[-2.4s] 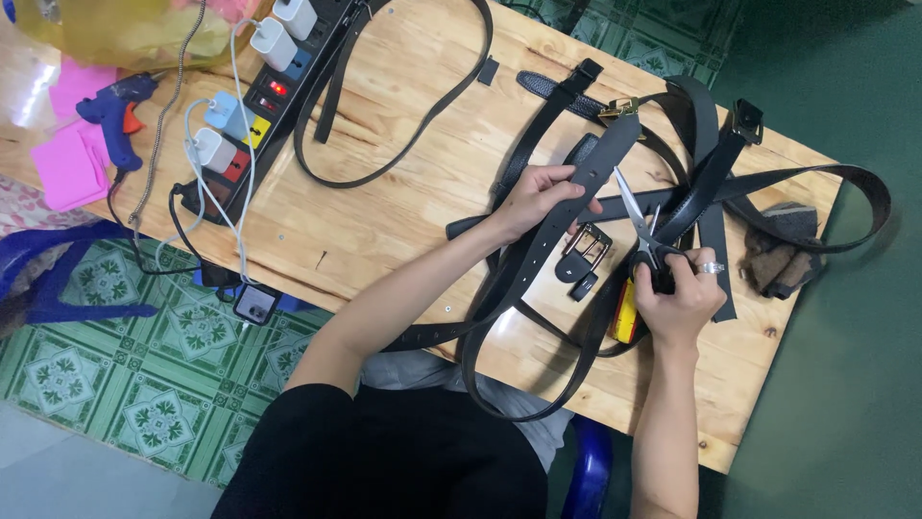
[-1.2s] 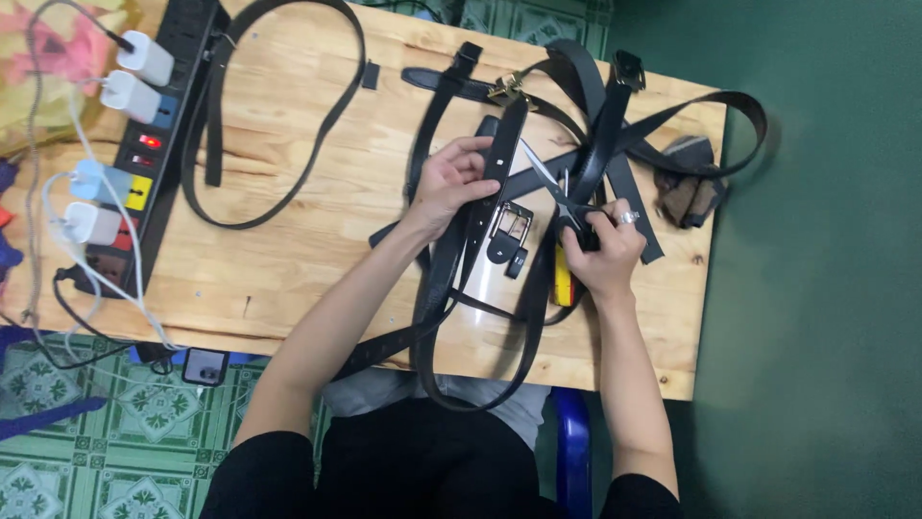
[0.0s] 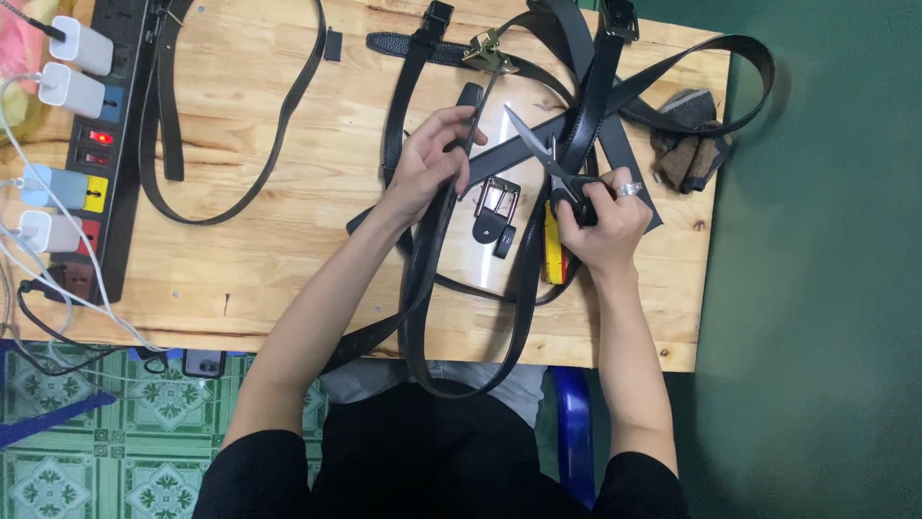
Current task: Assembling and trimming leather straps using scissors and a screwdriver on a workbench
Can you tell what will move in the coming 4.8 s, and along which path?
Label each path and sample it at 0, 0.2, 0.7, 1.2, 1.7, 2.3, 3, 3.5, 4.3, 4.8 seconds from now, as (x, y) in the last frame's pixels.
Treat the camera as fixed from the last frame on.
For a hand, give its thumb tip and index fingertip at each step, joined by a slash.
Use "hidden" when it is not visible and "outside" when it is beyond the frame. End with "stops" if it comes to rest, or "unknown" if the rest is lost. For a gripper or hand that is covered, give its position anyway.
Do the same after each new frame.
black-handled scissors: (558, 173) (555, 174) (546, 189) (537, 190) (536, 192) (533, 197) stops
left hand: (466, 151)/(470, 114) (462, 146)/(473, 131) (462, 142)/(466, 159) (453, 141)/(458, 160) (459, 147)/(460, 159) (454, 137)/(461, 153) (451, 144)/(453, 157) (455, 149)/(451, 157) (463, 145)/(463, 159) (453, 145)/(448, 154)
right hand: (564, 194)/(586, 200) (564, 195)/(584, 199) (554, 204)/(579, 207) (546, 210)/(573, 209) (550, 211)/(575, 212) (542, 220)/(562, 221) (538, 213)/(565, 210) (550, 214)/(576, 218) (548, 219)/(573, 216) (541, 219)/(570, 217)

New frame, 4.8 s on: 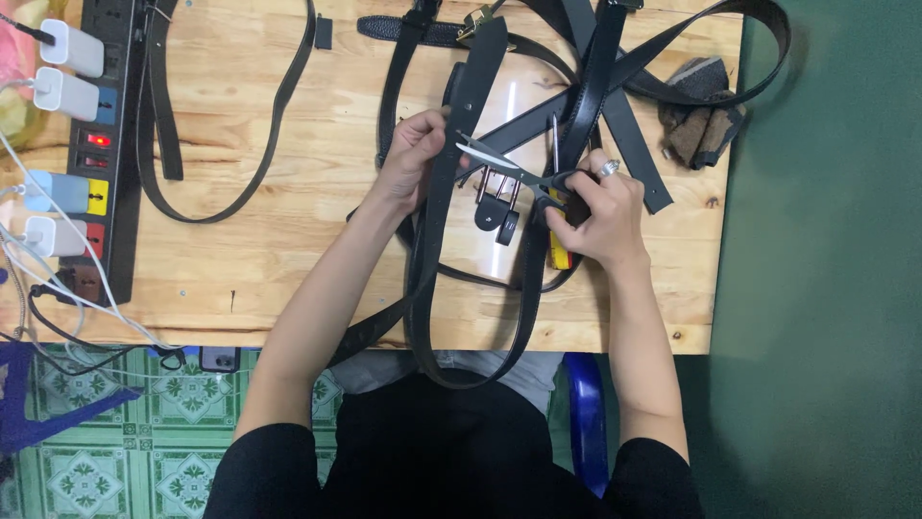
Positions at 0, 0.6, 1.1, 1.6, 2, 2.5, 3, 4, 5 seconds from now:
black leather strap with punched holes: (432, 223) (433, 223) (437, 223) (433, 224) (437, 221) (454, 220) (456, 219) (424, 215) (424, 216)
left hand: (447, 129)/(443, 139) (460, 136)/(457, 141) (458, 131)/(460, 144) (446, 131)/(446, 142) (446, 130)/(446, 134) (452, 143)/(462, 89) (445, 147)/(452, 85) (457, 144)/(432, 89) (451, 138)/(427, 80)
right hand: (542, 203)/(572, 199) (545, 209)/(574, 203) (549, 203)/(574, 199) (549, 194)/(572, 195) (529, 207)/(558, 204) (530, 204)/(558, 202) (539, 213)/(555, 207) (523, 213)/(546, 214) (532, 205)/(557, 214)

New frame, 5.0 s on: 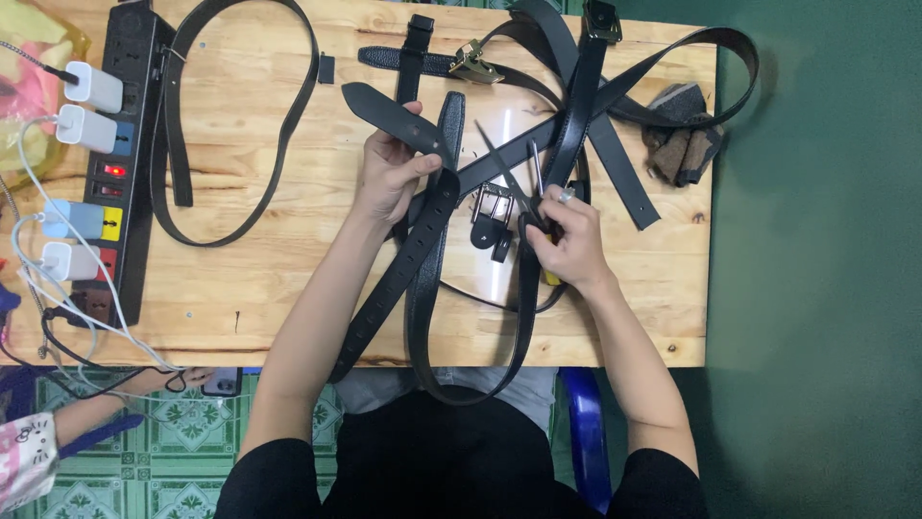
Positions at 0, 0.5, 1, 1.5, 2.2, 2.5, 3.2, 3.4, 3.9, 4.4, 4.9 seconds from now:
black-handled scissors: (519, 193) (501, 197) (506, 197) (501, 196) (502, 196) (502, 197) (504, 197) (501, 197) (507, 200) (497, 195) (494, 189)
left hand: (446, 161)/(422, 109) (447, 171)/(428, 117) (444, 170)/(426, 120) (448, 171)/(431, 118) (447, 177)/(431, 123) (447, 180)/(433, 124) (446, 177)/(433, 118) (446, 177)/(435, 119) (445, 171)/(435, 114) (438, 179)/(420, 122) (443, 155)/(417, 99)

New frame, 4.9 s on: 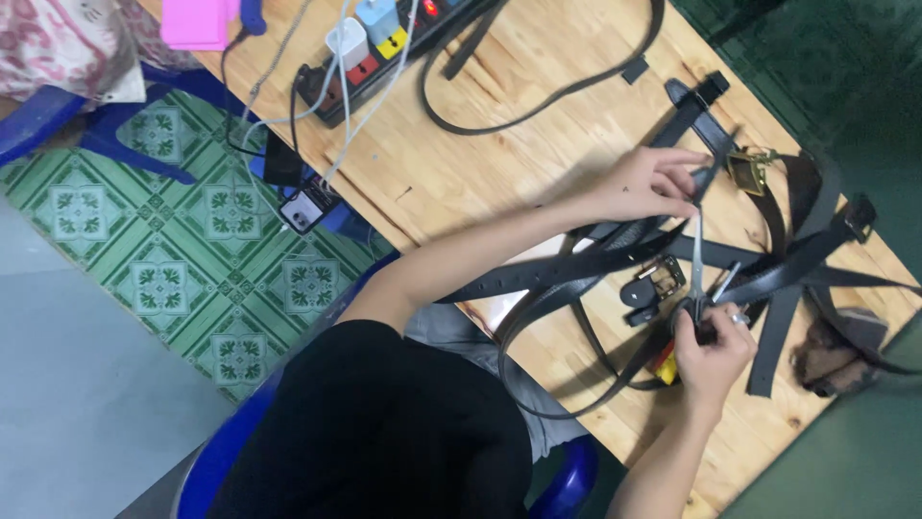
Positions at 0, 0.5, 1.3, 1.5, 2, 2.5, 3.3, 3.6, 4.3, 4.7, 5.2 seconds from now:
black-handled scissors: (697, 274) (695, 277) (696, 286) (693, 281) (693, 286) (691, 279) (690, 275) (690, 275) (698, 288) (700, 295) (716, 300)
smartphone: (304, 208) (304, 208) (305, 211) (306, 210) (310, 214) (326, 220) (310, 215) (306, 215) (310, 213) (304, 211) (351, 234)
left hand: (693, 218)/(708, 158) (343, 260)/(352, 265) (310, 243)/(285, 201) (314, 243)/(280, 192) (327, 231)/(291, 207) (322, 205)/(325, 224) (295, 206)/(310, 227) (277, 197)/(310, 226) (292, 191)/(305, 205) (322, 244)/(289, 234) (411, 227)/(400, 227)
right hand: (685, 310)/(700, 334) (682, 308)/(700, 329) (684, 316)/(703, 335) (684, 316)/(700, 332) (681, 316)/(696, 332) (681, 311)/(697, 327) (680, 306)/(694, 324) (681, 309)/(697, 325) (685, 313)/(703, 328) (687, 315)/(704, 334) (708, 320)/(720, 335)

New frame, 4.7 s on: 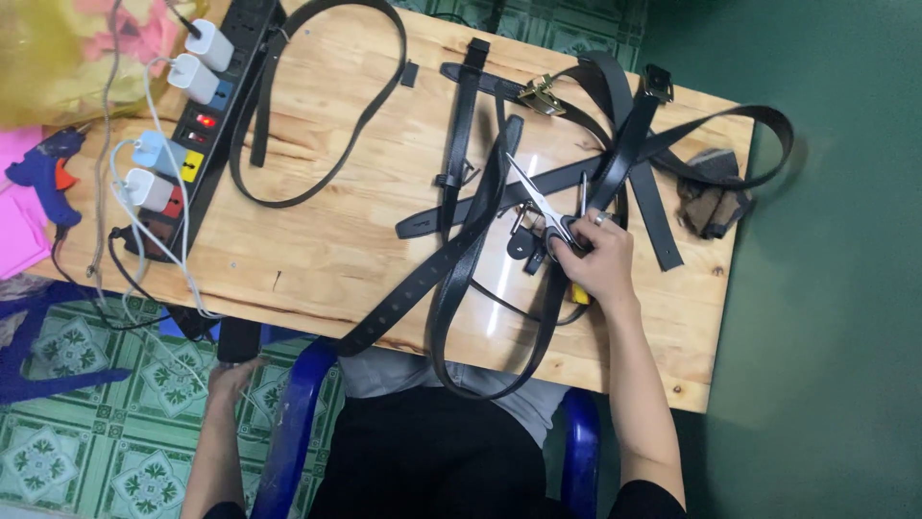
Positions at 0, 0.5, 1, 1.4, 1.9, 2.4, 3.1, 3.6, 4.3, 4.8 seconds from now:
black-handled scissors: (550, 216) (590, 204) (636, 183) (667, 157) (616, 149) (581, 178) (585, 177) (590, 165) (586, 165) (579, 165)
black leather strap with punched holes: (439, 259) (439, 259) (447, 268) (470, 231) (456, 230) (461, 233) (458, 235) (454, 234) (454, 239) (456, 241)
left hand: (268, 359)/(237, 368) (271, 304)/(270, 309) (517, 229)/(514, 193) (516, 191)/(524, 176) (499, 175)/(504, 168) (504, 185)/(508, 176) (500, 193)/(503, 174) (494, 199)/(523, 157) (482, 177)/(511, 172) (483, 178)/(515, 167)
right hand: (551, 238)/(573, 245) (564, 233)/(581, 238) (578, 227)/(595, 236) (599, 218)/(606, 224) (578, 222)/(597, 222) (554, 238)/(582, 239) (557, 239)/(584, 238) (566, 231)/(589, 234) stops

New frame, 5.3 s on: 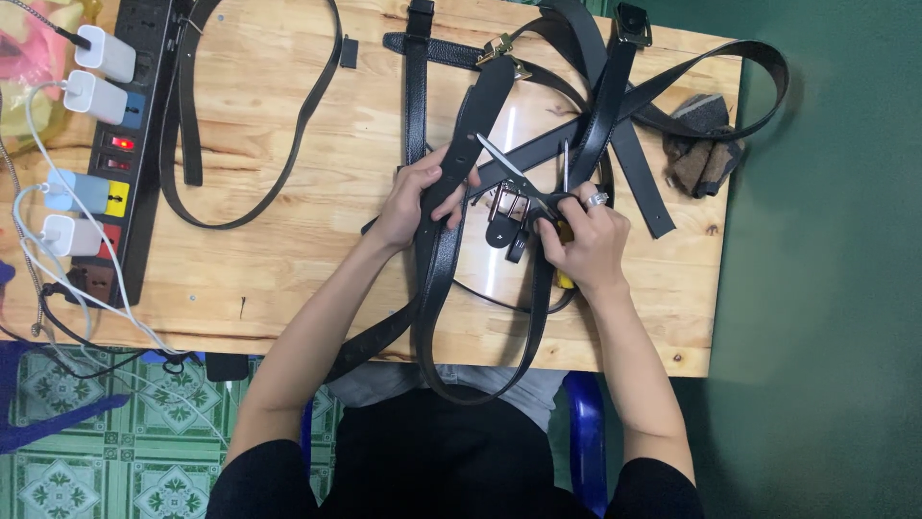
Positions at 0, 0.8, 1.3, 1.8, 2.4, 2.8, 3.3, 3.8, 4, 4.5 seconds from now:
black-handled scissors: (529, 192) (536, 185) (537, 182) (616, 160) (656, 266) (609, 286) stops
black leather strap with punched holes: (425, 239) (424, 240) (425, 238) (413, 241) (406, 247) (405, 254) (409, 263) (413, 272) stops
yellow-handled screwdriver: (566, 232) (566, 232) (566, 232) (566, 232) (566, 232) (566, 232) (562, 221) (489, 190) (472, 184) (517, 219)
left hand: (442, 173)/(476, 156) (443, 168)/(478, 145) (441, 164)/(473, 137) (408, 126)/(426, 137) (416, 133)/(431, 164) (409, 138)/(430, 142) (429, 157)/(443, 173) (443, 164)/(451, 153) (442, 167)/(447, 150) (432, 165)/(444, 140)
right hand: (539, 214)/(561, 218) (545, 215)/(570, 217) (545, 212)/(566, 219) (603, 186)/(621, 196) (646, 280)/(661, 287) (597, 254)/(619, 245) (566, 245)/(564, 207) (489, 199)/(494, 203) (477, 195)/(470, 177) (481, 199)/(467, 182)

